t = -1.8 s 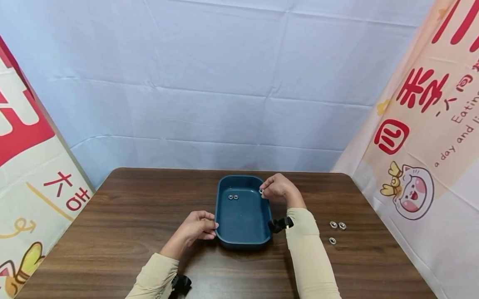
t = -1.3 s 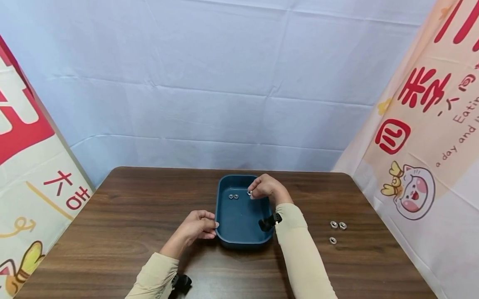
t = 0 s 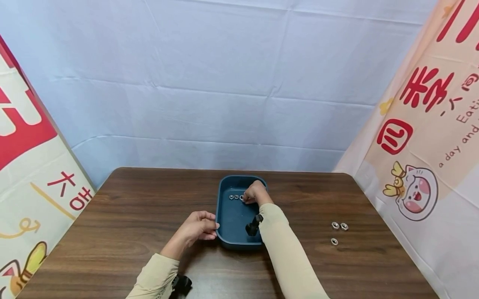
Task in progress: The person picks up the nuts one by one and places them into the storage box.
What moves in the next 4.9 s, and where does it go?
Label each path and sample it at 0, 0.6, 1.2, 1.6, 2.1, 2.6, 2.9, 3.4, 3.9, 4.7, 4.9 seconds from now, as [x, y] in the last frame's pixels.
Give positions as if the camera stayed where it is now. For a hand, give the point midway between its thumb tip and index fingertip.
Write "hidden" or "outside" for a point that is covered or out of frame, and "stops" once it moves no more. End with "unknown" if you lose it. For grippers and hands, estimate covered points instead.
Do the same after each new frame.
right hand: [249, 197] [249, 196] [244, 200] [249, 206] [258, 210] [273, 210] [282, 214] [292, 222] [304, 228] [327, 235] [333, 237]

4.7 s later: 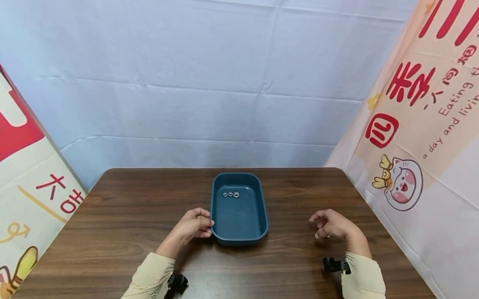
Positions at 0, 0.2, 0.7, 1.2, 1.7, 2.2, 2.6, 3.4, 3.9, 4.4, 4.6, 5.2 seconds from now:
silver metal nut: [326, 234] [326, 234] [326, 234] [326, 234] [321, 227] [321, 222] [315, 219] [298, 206] [287, 201] [275, 197] [270, 195] [252, 194]
right hand: [320, 229] [325, 230] [333, 232] [332, 236] [327, 230] [327, 225] [320, 222] [304, 208] [294, 203] [283, 199] [278, 198] [260, 196]

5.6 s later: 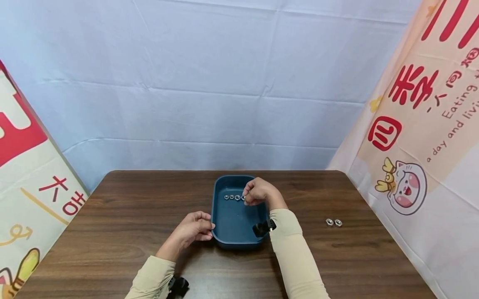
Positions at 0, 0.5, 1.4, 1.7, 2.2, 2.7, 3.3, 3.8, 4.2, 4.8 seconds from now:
silver metal nut: [244, 198] [233, 198] [222, 204] stops
right hand: [251, 199] [241, 201] [236, 203] [236, 201] [236, 203] [243, 207] [253, 208] [268, 210] [281, 212] [297, 214]

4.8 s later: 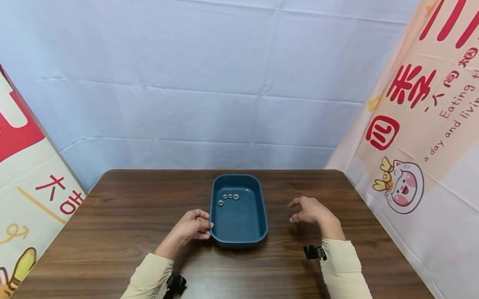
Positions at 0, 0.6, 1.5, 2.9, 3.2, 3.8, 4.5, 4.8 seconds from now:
silver metal nut: hidden hidden hidden [326, 223] [321, 221] [318, 218] [302, 212] [293, 208]
right hand: [295, 213] [311, 217] [331, 219] [331, 225] [326, 223] [322, 220] [306, 213] [298, 211]

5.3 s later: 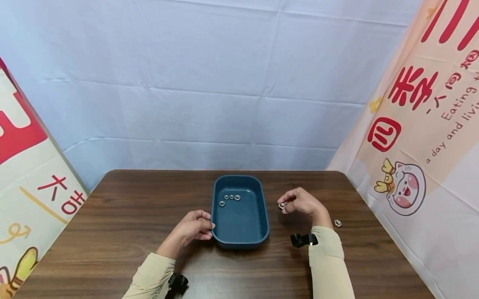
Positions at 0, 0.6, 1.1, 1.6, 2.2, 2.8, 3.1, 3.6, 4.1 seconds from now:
silver metal nut: [281, 205] [267, 200] [250, 198] [238, 197] [233, 201] [231, 205] stops
right hand: [287, 207] [273, 202] [257, 199] [245, 199] [238, 202] [238, 199] [235, 203] [237, 204] [247, 209]

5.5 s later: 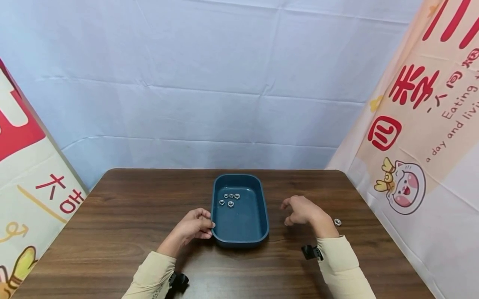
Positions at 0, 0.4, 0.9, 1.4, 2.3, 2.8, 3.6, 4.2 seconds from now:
right hand: [289, 216] [299, 219] [311, 225] [321, 227] [338, 219] [346, 219] [341, 224] [339, 223]

